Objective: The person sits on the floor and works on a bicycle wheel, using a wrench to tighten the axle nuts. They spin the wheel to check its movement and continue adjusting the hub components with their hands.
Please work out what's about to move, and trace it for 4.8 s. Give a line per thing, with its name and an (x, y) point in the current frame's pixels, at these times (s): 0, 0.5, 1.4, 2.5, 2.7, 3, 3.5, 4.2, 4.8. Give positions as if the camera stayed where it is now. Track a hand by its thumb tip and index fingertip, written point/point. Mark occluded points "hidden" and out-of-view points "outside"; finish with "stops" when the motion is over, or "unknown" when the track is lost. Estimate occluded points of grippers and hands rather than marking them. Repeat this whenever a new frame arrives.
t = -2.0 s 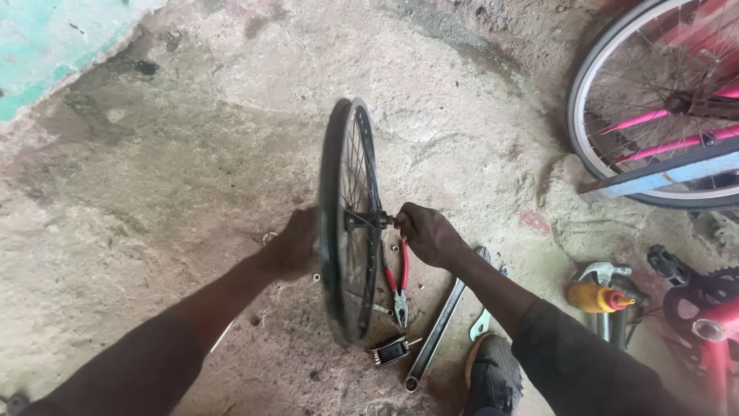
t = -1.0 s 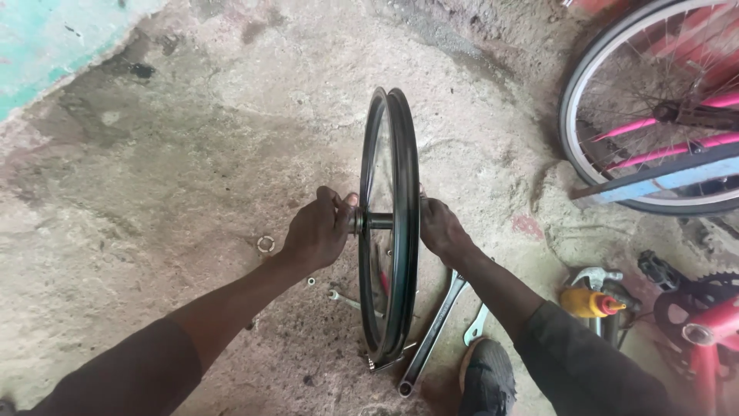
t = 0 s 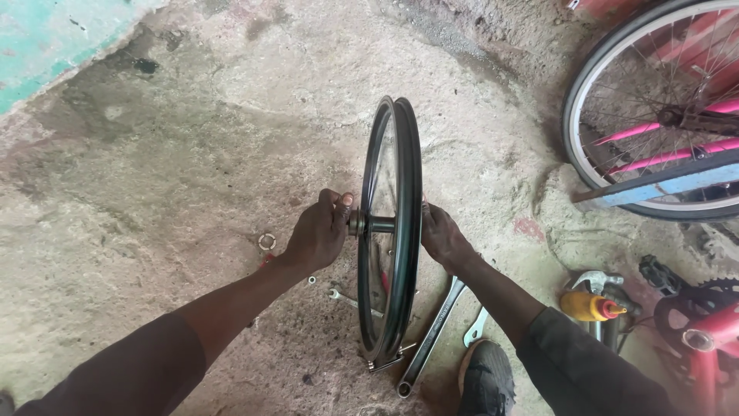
black spoked bicycle wheel without tire: (389, 225) (386, 220) (384, 224) (381, 223) (377, 221) (390, 220) (394, 219) (384, 236) (405, 217)
left hand: (349, 196)/(344, 210) (336, 214)/(338, 208) (342, 226)/(345, 221) (338, 224)/(339, 221) (337, 223)/(337, 223) (337, 225)/(335, 227) (223, 181)/(220, 191) (378, 253)/(356, 210) (389, 244)/(357, 177)
right hand: (430, 199)/(417, 234) (420, 194)/(410, 224) (410, 222)/(405, 223) (408, 221)/(404, 223) (407, 223)/(404, 225) (418, 224)/(415, 230) (423, 223)/(420, 229) (400, 239)/(407, 231) (415, 224)/(427, 216)

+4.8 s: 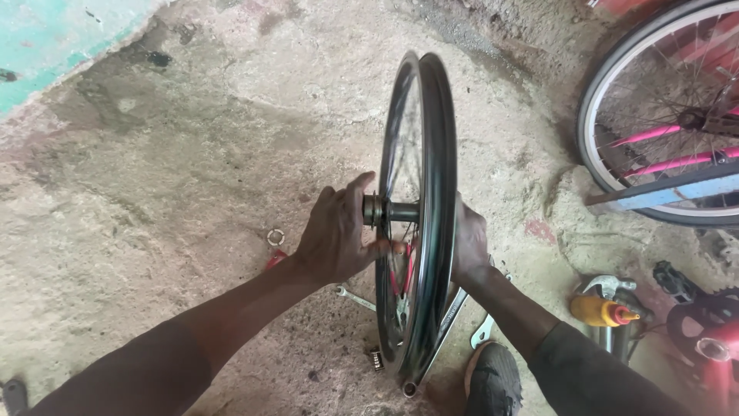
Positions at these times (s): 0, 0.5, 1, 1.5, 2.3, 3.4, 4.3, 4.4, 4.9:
black spoked bicycle wheel without tire: (416, 215) (404, 230) (399, 232) (400, 231) (398, 232) (389, 231) (386, 233) (386, 233) (392, 231)
left hand: (400, 241)/(369, 173) (368, 205)/(359, 198) (364, 212)/(359, 205) (369, 222)/(360, 208) (370, 231)/(361, 213) (365, 242)/(360, 215) (369, 251)/(360, 213) (371, 252)/(359, 213) (377, 248)/(358, 208)
right hand: (425, 222)/(437, 214) (429, 208)/(422, 222) (425, 214)/(416, 226) (424, 209)/(418, 226) (419, 214)/(418, 225) (410, 220)/(410, 232) (400, 242)/(409, 227) (396, 250)/(407, 223) (396, 251)/(410, 226)

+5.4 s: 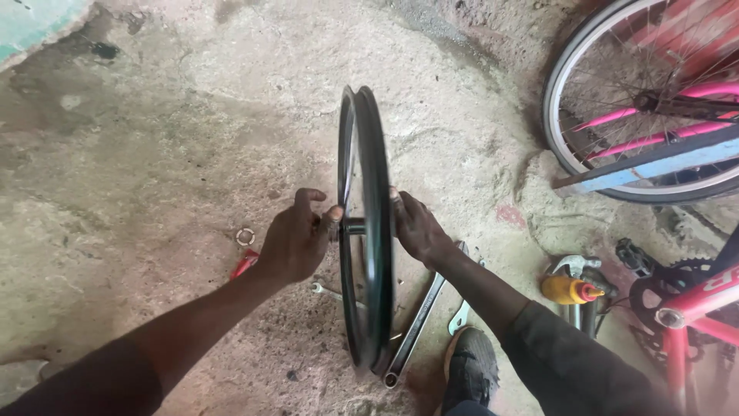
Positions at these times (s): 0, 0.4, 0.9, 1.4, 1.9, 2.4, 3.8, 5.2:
black spoked bicycle wheel without tire: (365, 226) (365, 229) (364, 212) (359, 189) (341, 174) (359, 199) outside outside
left hand: (341, 209)/(323, 202) (327, 207)/(325, 208) (323, 214)/(322, 198) (326, 193)/(323, 204) (322, 192)/(318, 201) (322, 232)/(301, 219) outside outside/(203, 360)
right hand: (390, 192)/(384, 218) (393, 197)/(388, 219) (389, 203)/(387, 205) (388, 196)/(381, 164) (532, 147)/(483, 114) (363, 232)/(372, 186) outside outside

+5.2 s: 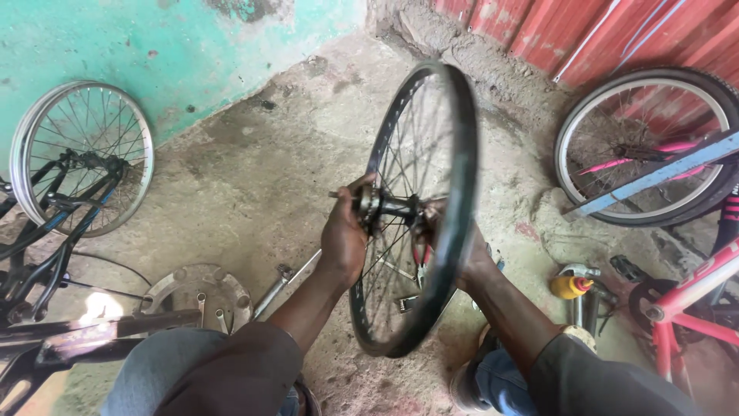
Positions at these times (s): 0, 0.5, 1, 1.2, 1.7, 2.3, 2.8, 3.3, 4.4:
black spoked bicycle wheel without tire: (410, 208) (440, 212) (450, 228) (423, 213) (358, 221) (404, 214) (401, 191) (407, 214) (388, 210)
dark truing stand with round metal base: (127, 329) (127, 329) (127, 329) (127, 329) (127, 329) (127, 329) (127, 329) (127, 329) (51, 337)
left hand: (341, 184)/(375, 178) (359, 197)/(372, 183) (350, 192)/(398, 184) (338, 178)/(391, 182) (338, 193)/(364, 169) (349, 191)/(363, 196) (364, 241)/(363, 232) (329, 246)/(330, 245) (136, 272)/(141, 265)
right hand: (428, 213)/(425, 211) (436, 205)/(430, 213) (443, 202)/(435, 231) (445, 202)/(435, 226) (412, 227)/(411, 245) (538, 158)/(456, 158) (419, 179)/(429, 172) (431, 244)/(457, 246) (63, 364)/(58, 338)

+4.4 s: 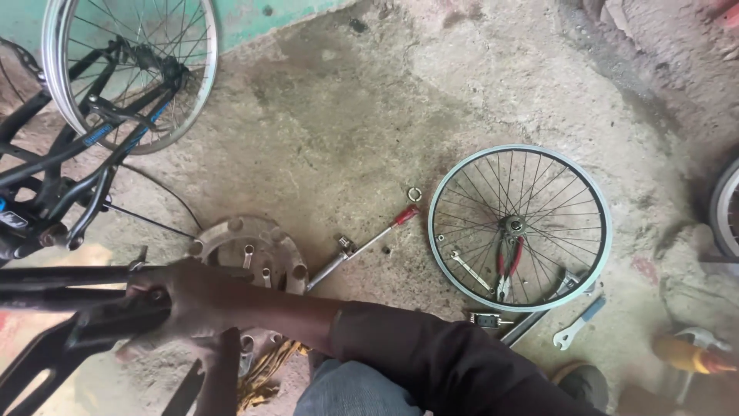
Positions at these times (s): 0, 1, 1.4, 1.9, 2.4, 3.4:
dark truing stand with round metal base: (133, 303) (417, 59) (404, 89) stops
short silver combination wrench: (267, 281) (267, 281) (267, 281) (267, 281) (287, 287) (454, 324)
large silver adjustable wrench: hidden hidden (259, 329) (239, 360) hidden (552, 300)
left hand: (222, 242)/(226, 227) (414, 111)/(402, 92) (381, 262)/(382, 260) (295, 324)/(275, 317) (300, 296)/(297, 300) (438, 281)/(443, 274)
right hand: (142, 360)/(139, 318) (415, 50)/(422, 35) (391, 160)/(414, 142) (309, 320)/(310, 309) (290, 308)/(298, 303) (511, 320)/(500, 317)

